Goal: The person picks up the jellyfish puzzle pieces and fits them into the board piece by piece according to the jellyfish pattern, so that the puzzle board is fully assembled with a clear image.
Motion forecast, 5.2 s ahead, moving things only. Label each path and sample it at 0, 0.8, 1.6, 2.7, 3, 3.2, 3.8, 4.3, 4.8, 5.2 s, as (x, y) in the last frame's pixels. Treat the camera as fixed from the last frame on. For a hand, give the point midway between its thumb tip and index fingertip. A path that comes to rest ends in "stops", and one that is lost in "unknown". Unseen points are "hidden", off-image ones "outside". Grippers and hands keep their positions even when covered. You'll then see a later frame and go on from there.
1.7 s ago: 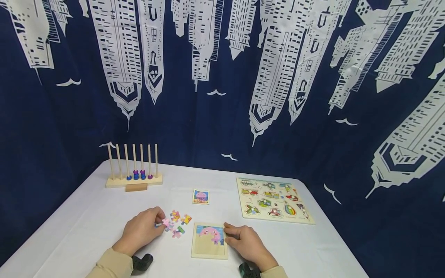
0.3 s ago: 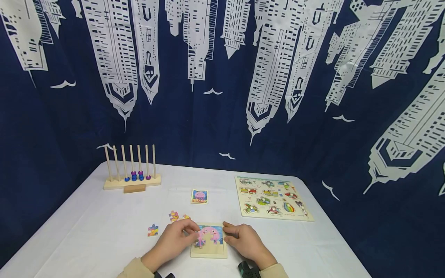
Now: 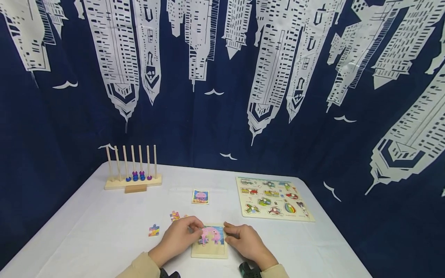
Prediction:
left hand: (209, 230) (216, 234) (219, 241) (219, 236) (208, 221) (188, 208) (173, 226) (184, 237) stops

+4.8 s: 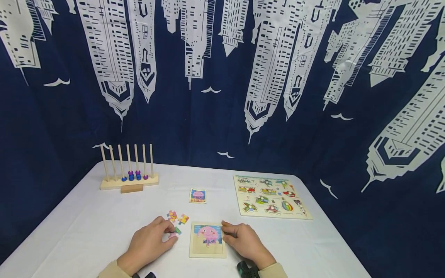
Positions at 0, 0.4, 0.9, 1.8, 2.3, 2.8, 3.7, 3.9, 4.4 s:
green, blue and pink puzzle piece: (175, 232) (174, 234) (172, 234) (175, 232) (183, 228) (198, 238) stops
left hand: (180, 237) (181, 236) (181, 238) (183, 224) (187, 225) (203, 233) (206, 239) stops

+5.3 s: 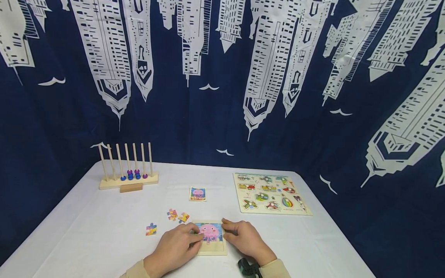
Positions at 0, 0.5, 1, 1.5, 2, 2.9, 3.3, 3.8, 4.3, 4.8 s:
left hand: (208, 240) (207, 237) (208, 239) (208, 240) (208, 240) (206, 242) (206, 241) (184, 228) (158, 230) (162, 224)

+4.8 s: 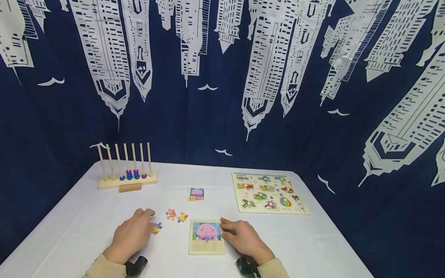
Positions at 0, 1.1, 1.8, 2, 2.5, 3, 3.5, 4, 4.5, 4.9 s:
blue and yellow corner puzzle piece: (156, 228) (167, 228) (187, 239) (195, 245) (215, 245) stops
left hand: (161, 223) (171, 227) (194, 232) (203, 238) (219, 240) (221, 240) (223, 241) (223, 240) (222, 245) (222, 244)

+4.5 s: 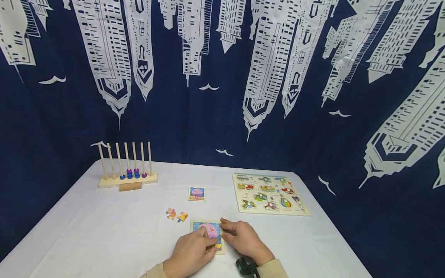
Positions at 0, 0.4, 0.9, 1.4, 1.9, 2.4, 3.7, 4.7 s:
pink and orange puzzle piece: (171, 213) (171, 213) (171, 213) (171, 213) (171, 214) (173, 216) (204, 241) (207, 246)
left hand: (222, 245) (222, 244) (218, 243) (174, 210) (175, 215) (174, 216) (207, 234) (211, 241)

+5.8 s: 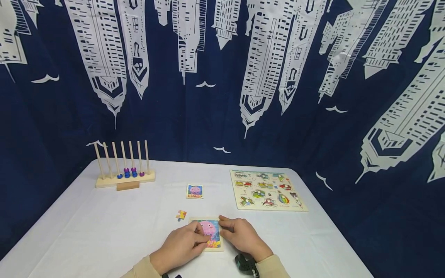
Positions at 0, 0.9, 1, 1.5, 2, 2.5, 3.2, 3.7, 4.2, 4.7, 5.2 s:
yellow and orange corner puzzle piece: (181, 215) (181, 215) (181, 215) (181, 215) (181, 215) (180, 215) (180, 215) (181, 220) (182, 222) (192, 233) (194, 242)
left hand: (214, 242) (214, 242) (214, 242) (214, 242) (213, 243) (202, 223) (187, 213) (184, 215) (183, 219) (199, 225) (201, 235)

